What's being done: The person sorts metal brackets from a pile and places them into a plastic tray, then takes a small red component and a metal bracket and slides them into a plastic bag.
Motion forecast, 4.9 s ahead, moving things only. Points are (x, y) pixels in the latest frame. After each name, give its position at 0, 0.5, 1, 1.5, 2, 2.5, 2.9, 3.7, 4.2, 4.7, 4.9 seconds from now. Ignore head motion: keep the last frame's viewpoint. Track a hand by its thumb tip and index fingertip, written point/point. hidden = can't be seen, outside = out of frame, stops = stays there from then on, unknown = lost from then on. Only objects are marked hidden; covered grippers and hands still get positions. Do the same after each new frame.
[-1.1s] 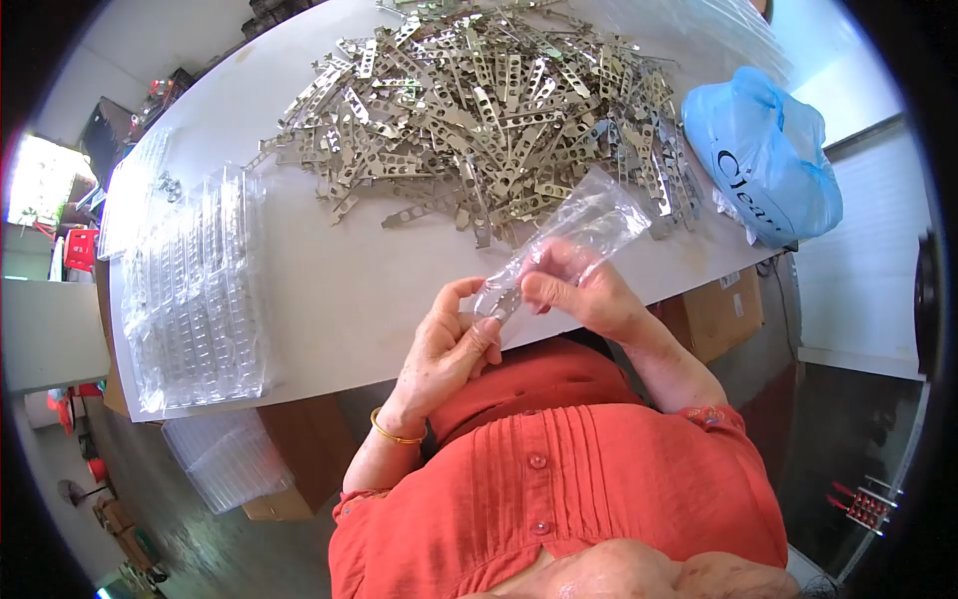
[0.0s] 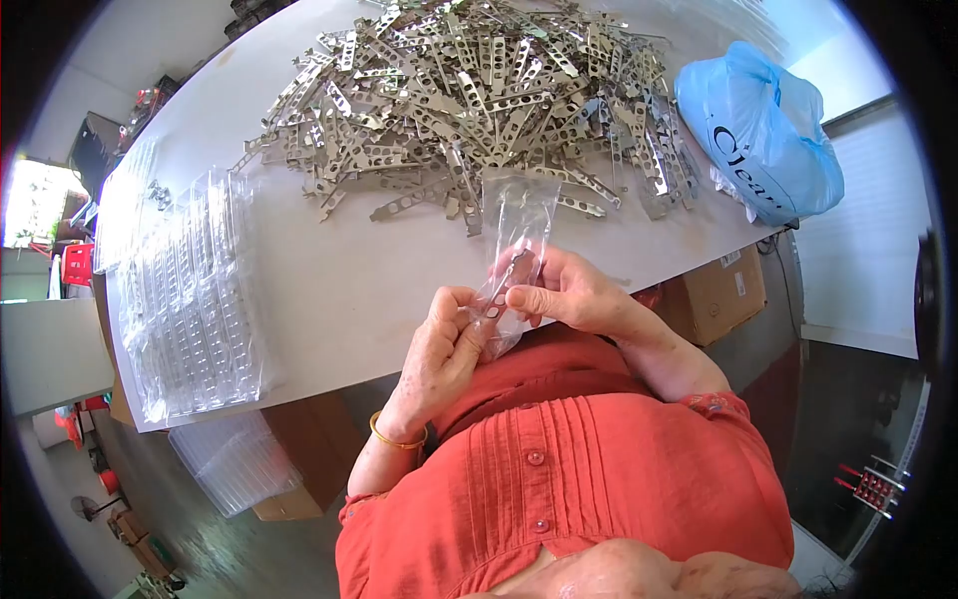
perforated metal bracket: (506, 288) (503, 285) (492, 274) (492, 274) (499, 281) (503, 291) (517, 307) (519, 279) (523, 262) (519, 267) (504, 301)
small clear plastic bag: (513, 258) (509, 271) (504, 265) (505, 288) (508, 288) (503, 297) (515, 317) (509, 286) (502, 273) (487, 278) (504, 301)
left hand: (487, 322)/(483, 303) (485, 322)/(489, 303) (483, 315)/(480, 287) (484, 316)/(488, 293) (494, 317)/(492, 298) (484, 318)/(491, 300) (492, 332)/(498, 314) (455, 310)/(453, 302) (443, 302)/(442, 298) (408, 297)/(400, 292) (482, 321)/(476, 305)
right hand: (509, 303)/(496, 274) (501, 324)/(482, 274) (503, 311)/(491, 271) (504, 318)/(490, 293) (510, 302)/(494, 264) (517, 303)/(497, 262) (524, 306)/(533, 306) (551, 260)/(551, 267) (556, 252)/(554, 256) (546, 260)/(550, 261) (523, 297)/(524, 292)

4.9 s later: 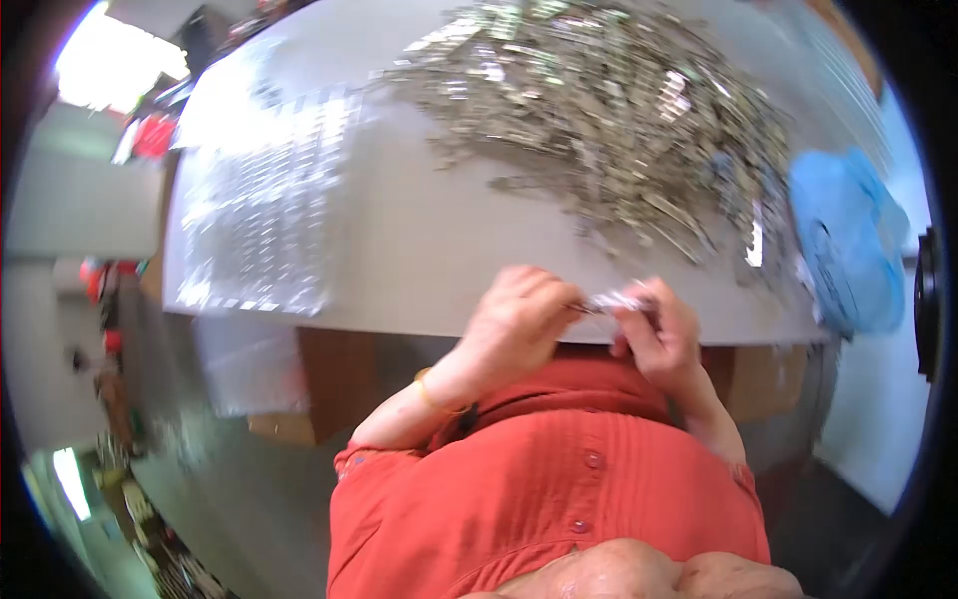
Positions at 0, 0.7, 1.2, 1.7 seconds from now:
perforated metal bracket: (603, 305) (220, 194) (183, 161) (224, 151)
small clear plastic bag: (603, 305) (221, 198) (183, 165) (223, 153)
left hand: (575, 317)/(578, 299) (228, 232)/(227, 230) (185, 185)/(185, 186) (216, 172)/(217, 171)
right hand: (621, 309)/(623, 304) (592, 301)/(586, 296) (605, 290)/(600, 287) (603, 289)/(600, 287)

